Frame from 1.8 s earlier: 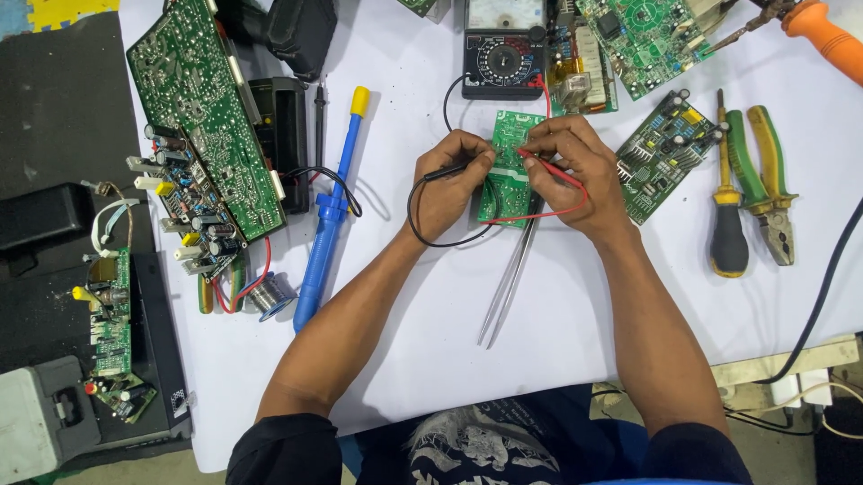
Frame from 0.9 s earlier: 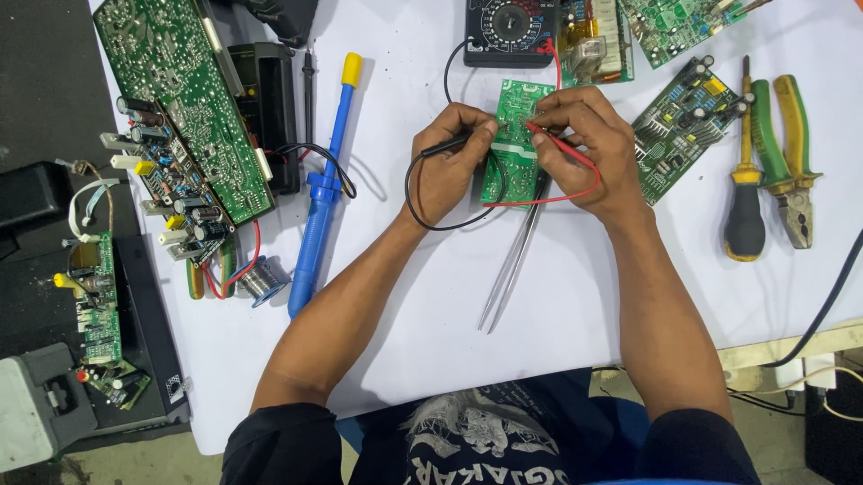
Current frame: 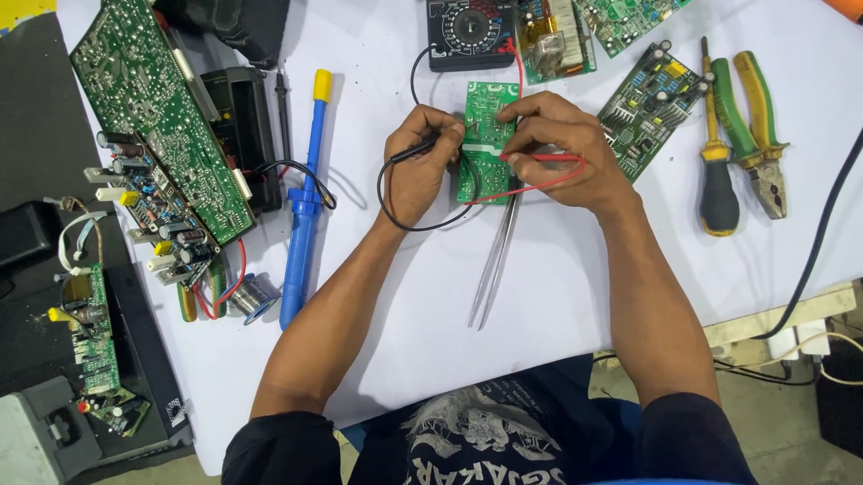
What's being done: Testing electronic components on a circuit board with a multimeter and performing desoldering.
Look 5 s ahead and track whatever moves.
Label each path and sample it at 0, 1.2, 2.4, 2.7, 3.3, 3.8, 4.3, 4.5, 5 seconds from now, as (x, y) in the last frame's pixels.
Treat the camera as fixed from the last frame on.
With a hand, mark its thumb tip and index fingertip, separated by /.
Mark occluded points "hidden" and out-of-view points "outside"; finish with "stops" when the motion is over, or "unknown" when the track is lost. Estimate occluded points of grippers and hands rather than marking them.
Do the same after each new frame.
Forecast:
red multimeter probe: (546, 158) (506, 204) stops
blue desoldering pump with yellow cap: (305, 205) (305, 205) (306, 211) (348, 291) (407, 353) (407, 305) (500, 308) (519, 306) (382, 195)
orange-handled soldering iron: (850, 7) (850, 7) (850, 7) (850, 7) outside outside (581, 181) (519, 182) (574, 146)
left hand: (458, 127)/(456, 131) (377, 170)/(368, 138) (308, 242)/(275, 203) (347, 298)/(386, 279) (439, 385)/(435, 373) (431, 322)/(401, 332) (472, 324)/(477, 283) (492, 313)/(503, 280) (409, 214)/(399, 156)
right hand: (518, 155)/(507, 155) (544, 105)/(532, 96) (591, 80)/(579, 73) (706, 47)/(723, 21) outside outside (609, 230)/(583, 188) (553, 242)/(530, 197) (587, 183)/(587, 171)

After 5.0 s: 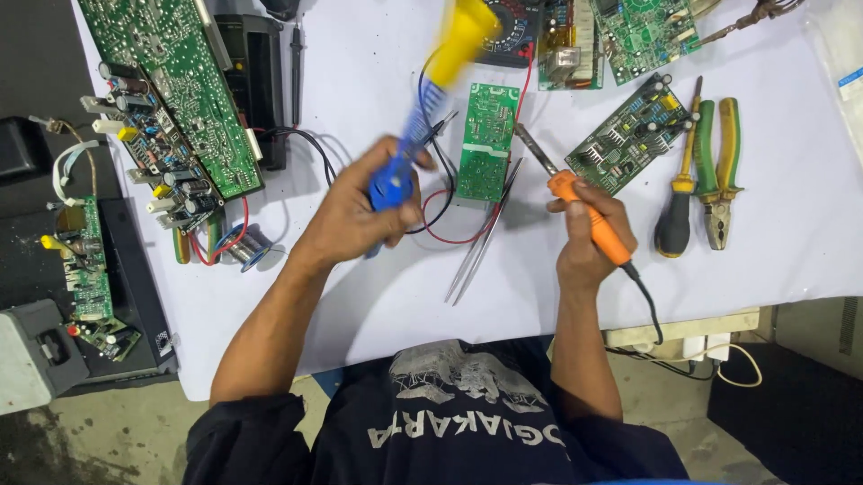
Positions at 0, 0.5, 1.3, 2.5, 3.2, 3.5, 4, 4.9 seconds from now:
blue desoldering pump with yellow cap: (394, 185) (389, 28) (429, 40) (414, 152) (431, 24) (440, 23) (444, 33) (499, 298)
orange-handled soldering iron: (578, 203) (560, 207) (572, 193) (602, 208) (571, 192) (580, 183) (582, 183) (526, 248)
left hand: (423, 217)/(420, 161) (370, 35)/outside (420, 56)/(440, 17) (440, 182)/(440, 141) (406, 4)/outside (431, 10)/outside (436, 42)/outside (497, 315)/(489, 305)
right hand: (576, 204)/(577, 191) (555, 208)/(558, 197) (573, 190)/(573, 178) (595, 209)/(598, 193) (565, 190)/(568, 178) (574, 180)/(575, 169) (582, 182)/(579, 168) (538, 285)/(518, 238)

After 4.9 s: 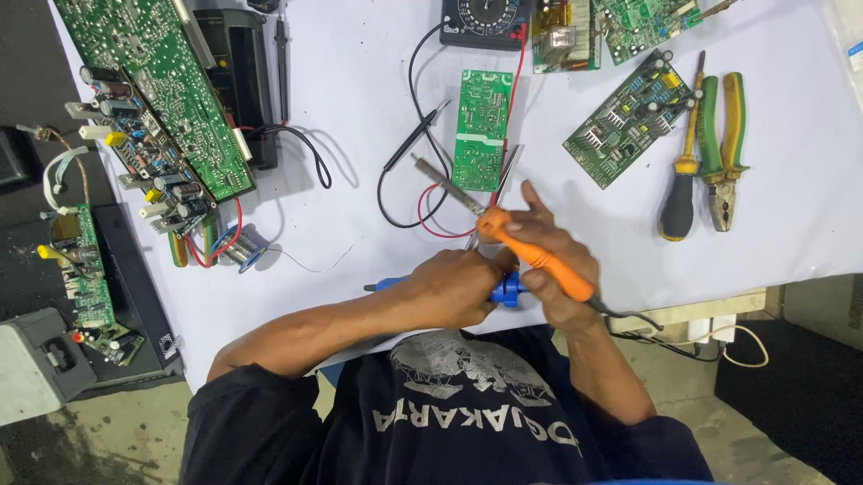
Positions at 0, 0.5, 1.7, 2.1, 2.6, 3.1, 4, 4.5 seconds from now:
blue desoldering pump with yellow cap: (496, 288) (331, 106) (409, 50) (481, 258) (502, 288) (364, 85) outside outside
orange-handled soldering iron: (519, 240) (564, 193) (571, 197) (702, 221) (552, 234) (567, 174) (558, 158) (563, 147)
left hand: (495, 304)/(487, 294) (313, 110)/(370, 76) (404, 68)/(425, 19) (470, 275)/(490, 245) (493, 304)/(502, 283) (366, 69)/(410, 48) outside outside
right hand: (532, 276)/(512, 228) (558, 191)/(559, 180) (570, 196)/(570, 182) (724, 262)/(720, 213) (561, 270)/(550, 224) (561, 176)/(565, 156) (552, 157)/(554, 141) (560, 141)/(558, 131)

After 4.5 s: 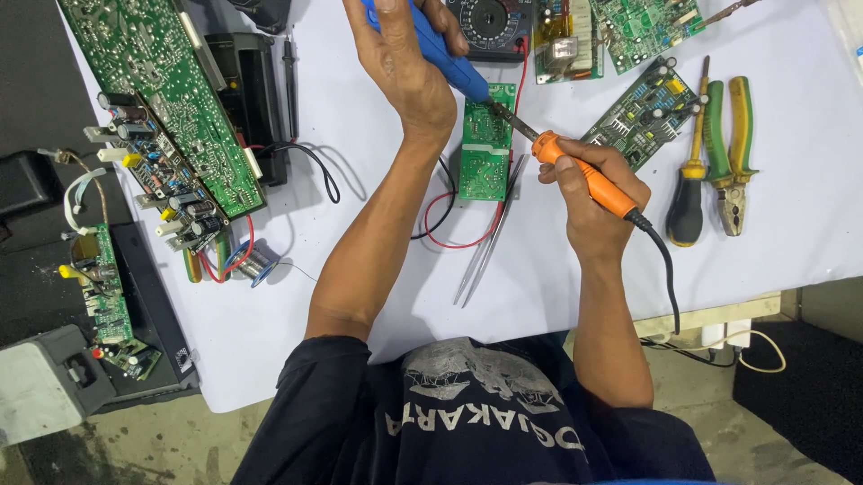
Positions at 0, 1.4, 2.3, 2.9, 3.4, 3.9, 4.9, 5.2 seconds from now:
blue desoldering pump with yellow cap: (402, 22) (506, 298) (329, 79) (385, 63) (414, 54) (406, 82) (507, 293) (412, 148)
orange-handled soldering iron: (568, 163) (534, 256) (577, 211) (587, 205) (582, 203) (612, 209) (537, 247) (605, 206)
left hand: outside (499, 315)/(500, 298) (294, 72)/(347, 43) (373, 63)/(398, 19) (405, 52)/(421, 11) (398, 100)/(417, 47) (505, 312)/(499, 300) (451, 180)/(438, 135)
right hand: (564, 158)/(563, 147) (536, 283)/(526, 241) (575, 209)/(575, 193) (585, 203)/(585, 189) (579, 200)/(580, 187) (614, 208)/(615, 187) (536, 282)/(527, 229) (594, 209)/(600, 188)

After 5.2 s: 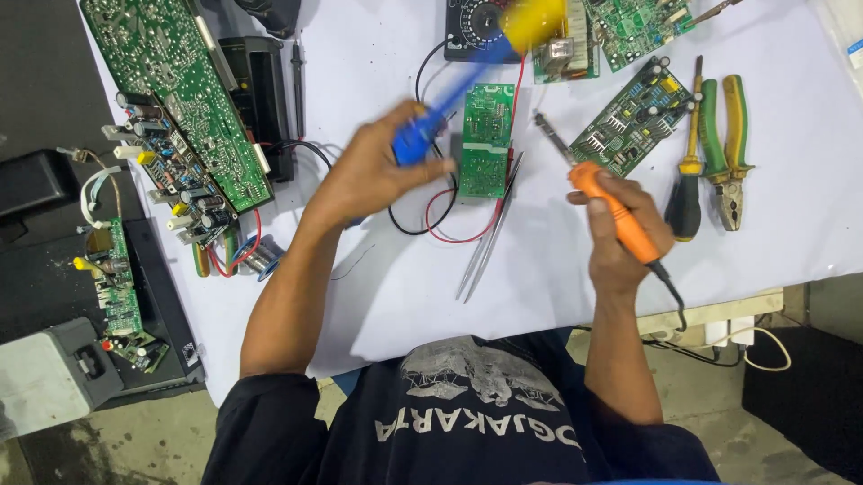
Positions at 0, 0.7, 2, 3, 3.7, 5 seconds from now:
blue desoldering pump with yellow cap: (415, 141) (414, 20) (507, 297) (378, 86) (414, 73) (510, 301)
orange-handled soldering iron: (603, 197) (562, 195) (542, 243) (584, 216) (565, 208) (561, 251)
left hand: (453, 172)/(440, 129) (407, 7)/outside (493, 312)/(510, 275) (415, 82)/(371, 67) (405, 66)/(414, 29) (508, 324)/(508, 306)
right hand: (592, 199)/(597, 180) (552, 198)/(559, 182) (552, 273)/(533, 228) (589, 213)/(582, 198) (564, 205)/(563, 191) (593, 295)/(560, 242)

